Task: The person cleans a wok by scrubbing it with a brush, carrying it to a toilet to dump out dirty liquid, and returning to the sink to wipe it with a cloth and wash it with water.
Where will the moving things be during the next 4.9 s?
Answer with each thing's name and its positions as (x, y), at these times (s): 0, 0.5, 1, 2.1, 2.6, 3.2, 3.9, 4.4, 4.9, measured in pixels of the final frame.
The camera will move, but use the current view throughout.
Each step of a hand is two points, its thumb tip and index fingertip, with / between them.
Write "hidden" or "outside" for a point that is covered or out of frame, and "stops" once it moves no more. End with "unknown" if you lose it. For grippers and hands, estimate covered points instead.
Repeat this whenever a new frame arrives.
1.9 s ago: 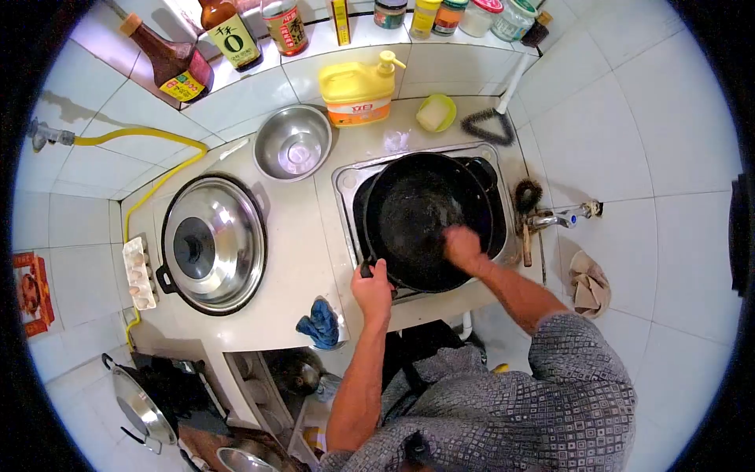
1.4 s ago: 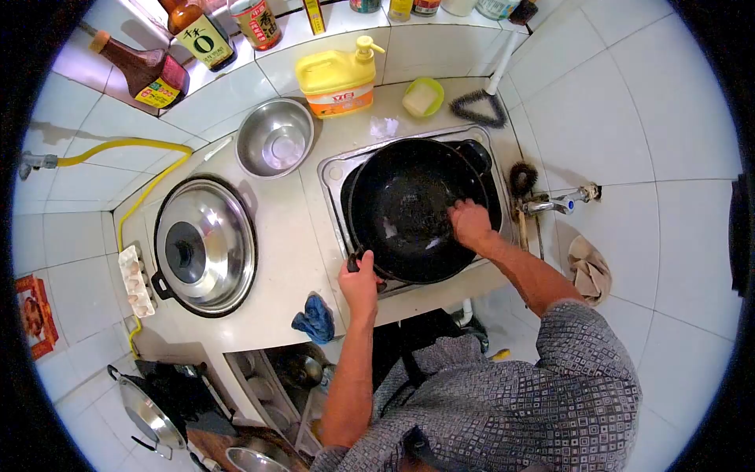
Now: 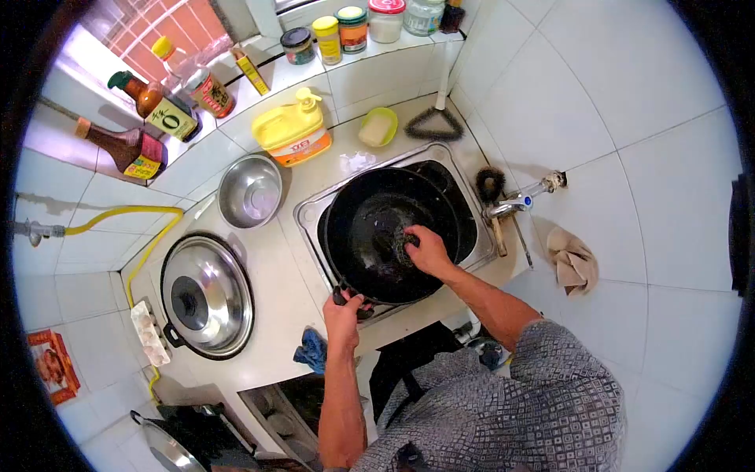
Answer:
black wok: (392, 235) (388, 235) (382, 229) (372, 251) (354, 267) (344, 276) (377, 252) (405, 217) (411, 221)
steel wool scrubber: (403, 243) (470, 145) stops
left hand: (361, 295)/(349, 300) (360, 300)/(351, 301) (365, 301)/(357, 291) (370, 342)/(361, 330) (328, 351)/(318, 354) (326, 371)/(315, 364) (354, 330)/(342, 332) (378, 293)/(366, 293) (381, 293)/(368, 293)
right hand: (409, 245)/(407, 231) (463, 177)/(464, 175) (433, 192)/(425, 201) (424, 212)/(412, 220) (431, 206)/(421, 194) (444, 208)/(433, 203) (500, 208)/(507, 200) (508, 225)/(514, 225) (517, 234)/(514, 223)

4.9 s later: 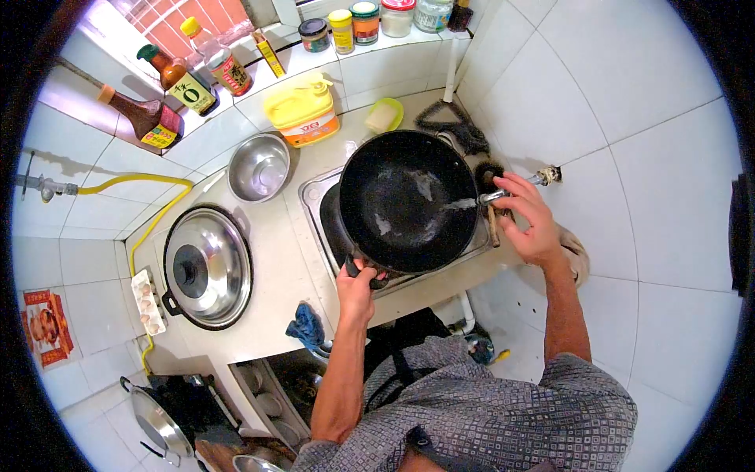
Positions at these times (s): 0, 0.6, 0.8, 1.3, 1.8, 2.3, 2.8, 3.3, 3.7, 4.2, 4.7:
black wok: (408, 202) (368, 230) (346, 202) (351, 233) (350, 221) (365, 216) (372, 228) (296, 262) stops
left hand: (375, 268)/(362, 267) (334, 306)/(323, 306) (326, 288)/(314, 290) (329, 313)/(318, 315) (329, 312)/(314, 295) (357, 330)/(349, 327) (358, 354)/(349, 352) (279, 348)/(273, 350) (275, 344)/(265, 348) (268, 339)/(260, 340) (257, 383)/(263, 378)
right hand: (506, 217)/(504, 205) (492, 190)/(498, 177) (495, 195)/(503, 177) (429, 259)/(437, 244) (393, 243)/(389, 246) (372, 243)/(363, 252) (366, 253)/(344, 256) (377, 273)/(371, 270) (361, 285)/(356, 271) (371, 290)/(374, 267) (433, 288)/(441, 267)

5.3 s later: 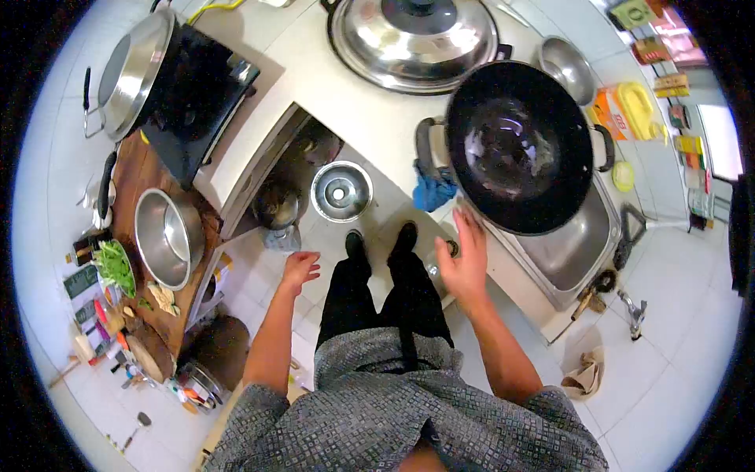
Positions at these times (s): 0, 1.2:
left hand: (317, 253)/(314, 254) (347, 202)/(350, 189)
right hand: (443, 241)/(457, 213) (447, 221)/(465, 201)

